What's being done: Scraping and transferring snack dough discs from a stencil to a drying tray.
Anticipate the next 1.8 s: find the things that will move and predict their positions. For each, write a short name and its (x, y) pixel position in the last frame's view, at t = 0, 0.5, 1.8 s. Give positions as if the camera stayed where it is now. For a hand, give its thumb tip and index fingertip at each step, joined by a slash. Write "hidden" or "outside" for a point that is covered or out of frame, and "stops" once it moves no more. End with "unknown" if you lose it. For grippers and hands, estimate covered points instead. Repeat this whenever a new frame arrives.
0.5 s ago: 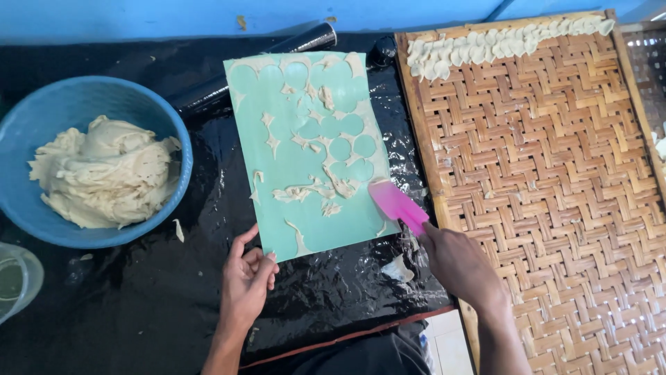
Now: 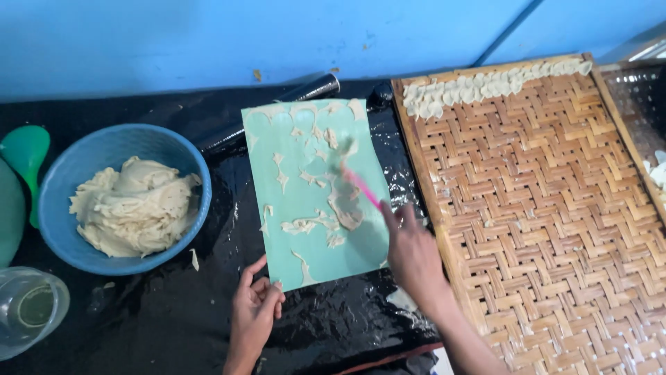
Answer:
mint green stencil sheet: (317, 192) (314, 205) (325, 222)
pink plastic spatula: (362, 187) (394, 211) (380, 152)
left hand: (280, 283)/(271, 258) (270, 297)/(260, 268) (262, 308)/(257, 278)
right hand: (406, 233)/(388, 201) (416, 251)/(416, 229) (398, 182)/(401, 169)

